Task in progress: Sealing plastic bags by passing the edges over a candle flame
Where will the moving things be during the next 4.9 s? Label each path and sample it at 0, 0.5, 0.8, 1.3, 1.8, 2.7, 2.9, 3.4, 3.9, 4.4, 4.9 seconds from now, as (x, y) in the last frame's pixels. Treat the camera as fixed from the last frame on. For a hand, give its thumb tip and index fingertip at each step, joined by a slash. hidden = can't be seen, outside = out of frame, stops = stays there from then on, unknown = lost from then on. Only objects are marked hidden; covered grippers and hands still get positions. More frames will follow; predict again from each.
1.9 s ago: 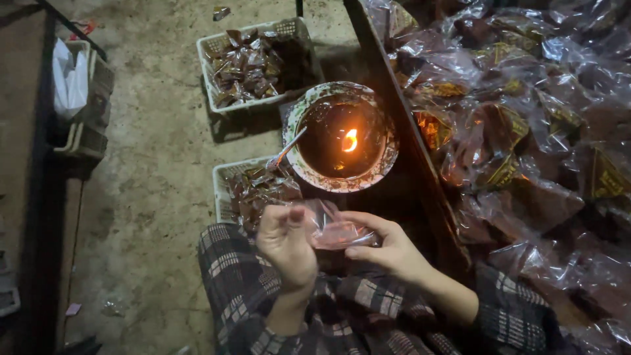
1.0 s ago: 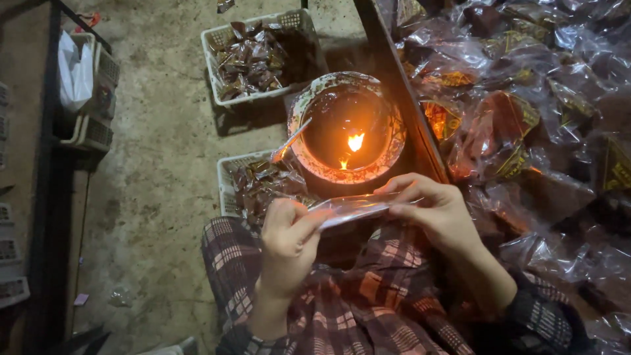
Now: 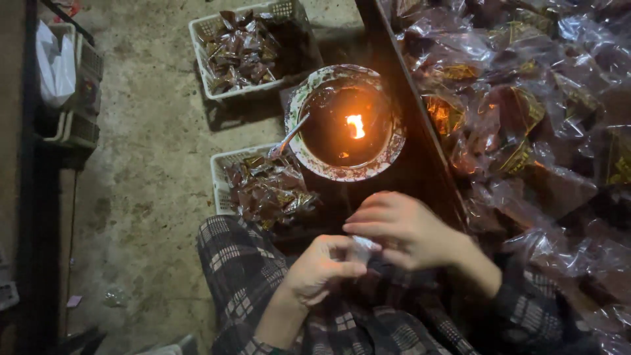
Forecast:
clear plastic bag with brown wedge and yellow label: (363, 247) (383, 175) (372, 172) (360, 199) (354, 215) hidden hidden hidden hidden hidden hidden
clear plastic bag with brown wedge and yellow label: (443, 115) (443, 115) (443, 115) (443, 115) (443, 115) (462, 112) (507, 77) (339, 234) (328, 229) (348, 287) (355, 215)
left hand: (363, 276)/(376, 253) (393, 287)/(390, 287) (391, 265)/(393, 266) (347, 212)/(367, 206) (337, 212)/(341, 197) (301, 240)/(308, 228) (314, 238)/(321, 225) (350, 245)/(333, 210) (299, 195)/(307, 226) (316, 262)/(334, 226) (204, 243)/(223, 222)
right hand: (387, 242)/(355, 219) (378, 160)/(370, 165) (368, 155)/(362, 157) (357, 167)/(366, 184) (336, 206)/(350, 182) (456, 124)/(475, 97) (487, 99)/(508, 73) (346, 227)/(333, 226) (335, 260)/(325, 228) (371, 298)/(392, 291) (363, 258)/(367, 256)

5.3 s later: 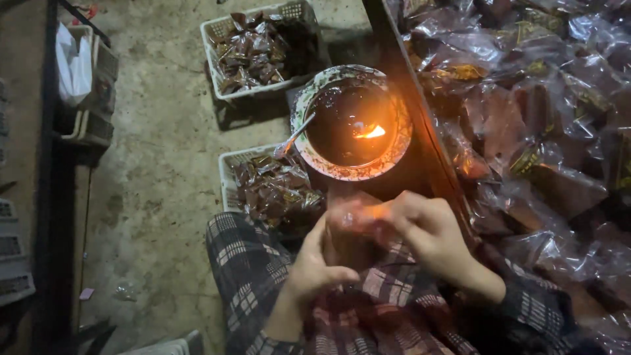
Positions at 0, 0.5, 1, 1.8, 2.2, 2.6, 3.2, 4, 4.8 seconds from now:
clear plastic bag with brown wedge and yellow label: (357, 227) (333, 202) (346, 189) (363, 196) (361, 202) (376, 227) (353, 231) (368, 171) (335, 189)
left hand: (352, 278)/(357, 209) (335, 210)/(327, 200) (301, 215)/(286, 202) (328, 209)/(335, 202) (328, 214)/(325, 226) (360, 270)/(370, 247) (359, 256)/(358, 254) (398, 276)/(401, 276) (323, 196)/(334, 178)
right hand: (389, 228)/(375, 223) (345, 242)/(342, 207) (367, 205)/(372, 190) (376, 212)/(373, 170) (377, 211)/(386, 208) (390, 204)/(398, 195) (355, 222)/(347, 213) (366, 149)/(363, 154) (349, 205)/(369, 206)

